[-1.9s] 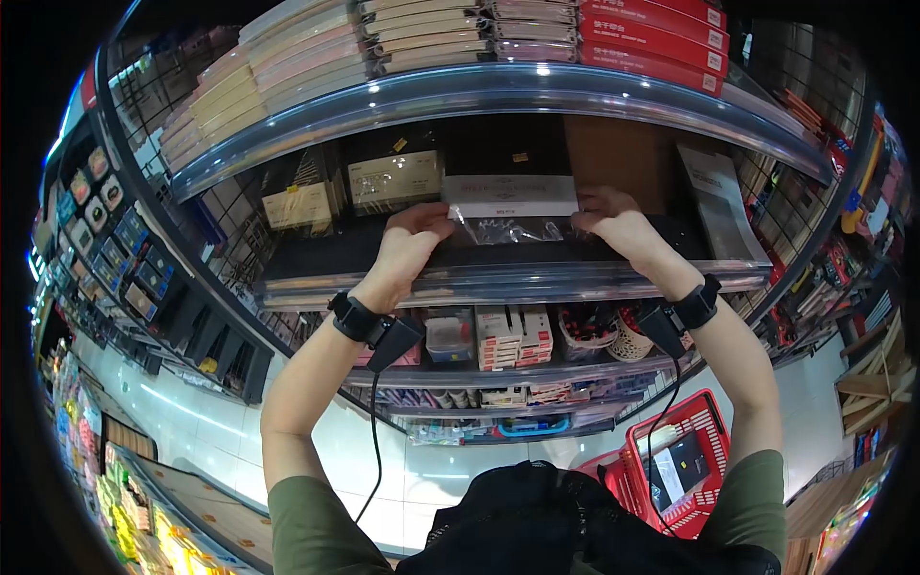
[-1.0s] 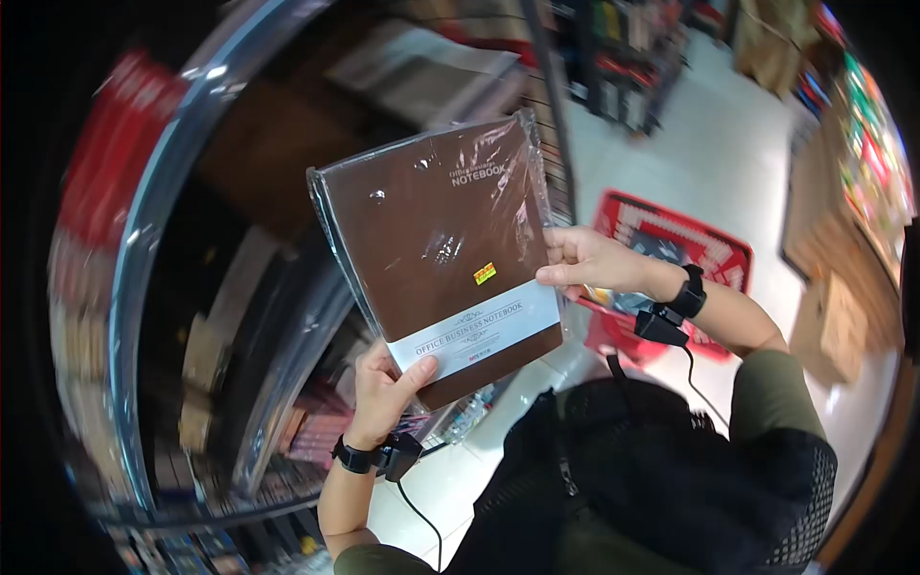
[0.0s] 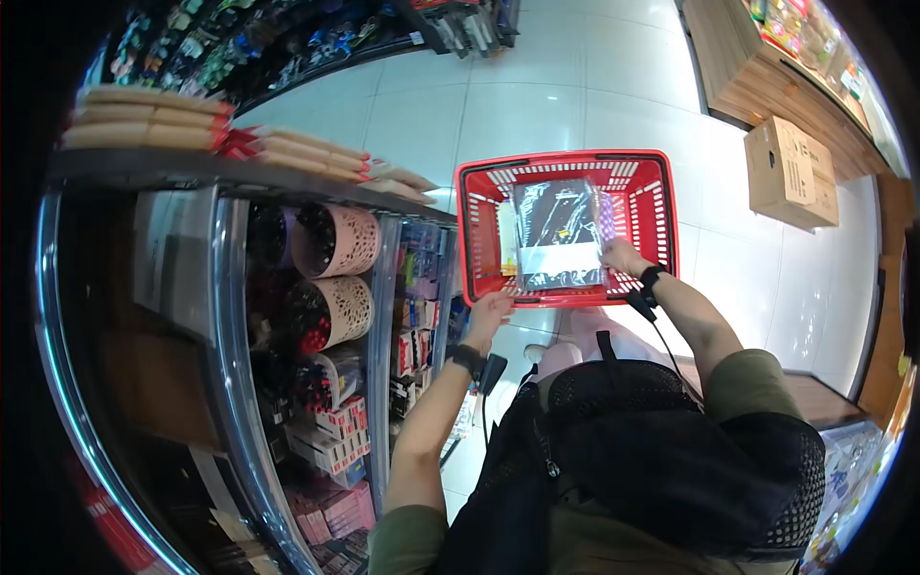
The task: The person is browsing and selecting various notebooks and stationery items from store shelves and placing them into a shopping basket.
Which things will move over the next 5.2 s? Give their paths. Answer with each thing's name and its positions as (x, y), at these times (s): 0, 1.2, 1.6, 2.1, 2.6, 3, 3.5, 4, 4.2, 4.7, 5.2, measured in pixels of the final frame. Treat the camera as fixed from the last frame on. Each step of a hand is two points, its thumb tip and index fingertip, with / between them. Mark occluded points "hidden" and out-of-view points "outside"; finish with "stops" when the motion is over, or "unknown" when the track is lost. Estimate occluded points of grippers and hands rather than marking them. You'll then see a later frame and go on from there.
large brown wrapped notebook: (556, 234) (559, 211) (559, 211) (559, 211) (559, 211) (559, 211) hidden hidden hidden hidden hidden
large navy wrapped notebook: hidden (202, 483) (201, 485) (250, 485) (517, 351) (553, 290) (550, 229) stops
left hand: (507, 299)/(508, 291) (246, 539)/(238, 528) (242, 543)/(235, 534) (302, 562)/(280, 540) (418, 464)/(414, 443) (522, 327)/(528, 316) (514, 271)/(515, 260) (450, 377)/(450, 370) (393, 460)/(392, 449) (274, 555)/(254, 546) (233, 510)/(229, 504)
right hand: (602, 255)/(602, 256) (213, 483)/(206, 463) (199, 488)/(198, 476) (270, 519)/(253, 496) (509, 370)/(493, 349) (596, 309)/(589, 305) (584, 255)/(589, 253) (543, 250)/(542, 249) (370, 373)/(365, 368) (237, 504)/(220, 505) (228, 483)/(214, 479)

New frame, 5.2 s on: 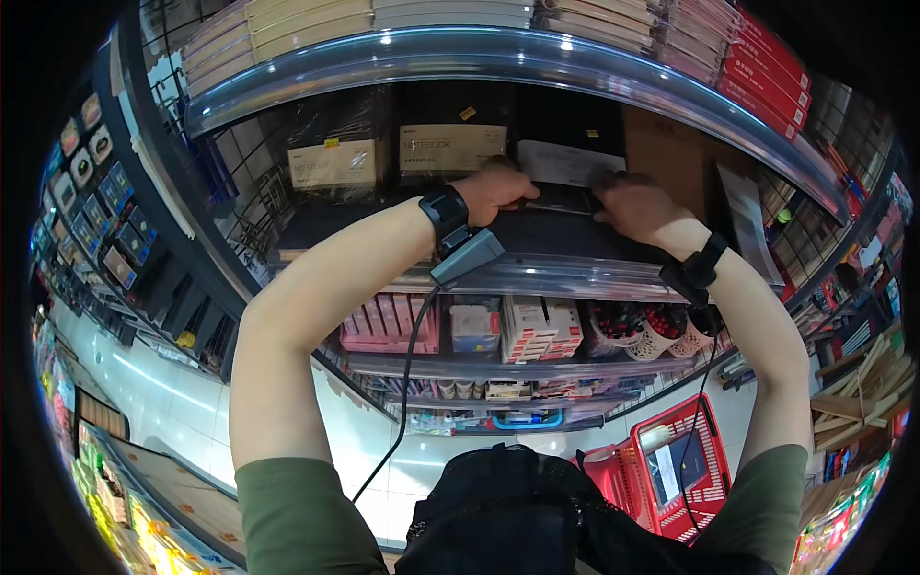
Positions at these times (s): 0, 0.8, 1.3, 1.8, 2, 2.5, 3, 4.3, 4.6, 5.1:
pair of dark wrapped notebooks with pale bands: (453, 138) (453, 138) (454, 135) (452, 146) (465, 147) (607, 314) (703, 412) (675, 466) stops
left hand: (539, 188)/(535, 180) (480, 186)/(473, 159) (454, 207)/(447, 175) (441, 218)/(436, 186) (425, 197)/(409, 159) (571, 359)/(576, 333) (699, 434)/(701, 417) (689, 444)/(686, 441) (650, 452)/(647, 454) (592, 395)/(594, 384)
right hand: (606, 214)/(605, 191) (600, 206)/(596, 175) (491, 116)/(495, 117) (469, 105)/(484, 104) (492, 93)/(500, 92) (694, 306)/(667, 294) (762, 431)/(752, 412) (691, 485)/(693, 484) (675, 499)/(673, 500) (653, 418)/(649, 410)

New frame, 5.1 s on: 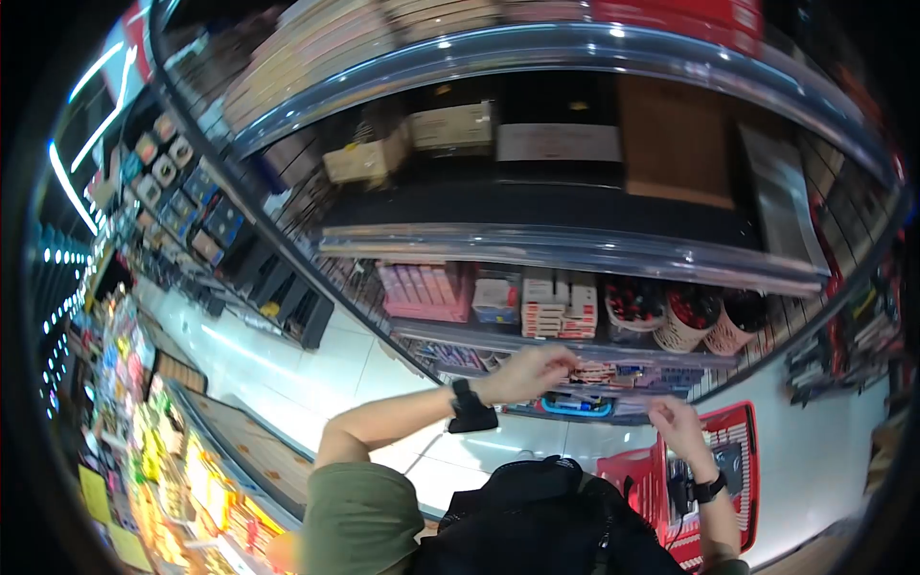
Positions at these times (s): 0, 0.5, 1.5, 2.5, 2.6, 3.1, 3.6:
pair of dark wrapped notebooks with pale bands: (451, 118) (451, 118) (451, 132) (557, 237) (597, 263) (752, 431) (705, 503)
left hand: (565, 367)/(573, 356) (431, 171)/(428, 154) (430, 147)/(437, 137) (474, 237)/(506, 220) (522, 282)/(551, 258) (722, 436)/(735, 411) (702, 490)/(691, 493)
right hand: (654, 412)/(653, 403) (454, 171)/(464, 153) (446, 111)/(462, 101) (620, 221)/(604, 214) (669, 282)/(659, 261) (777, 477)/(782, 451) (718, 513)/(709, 506)

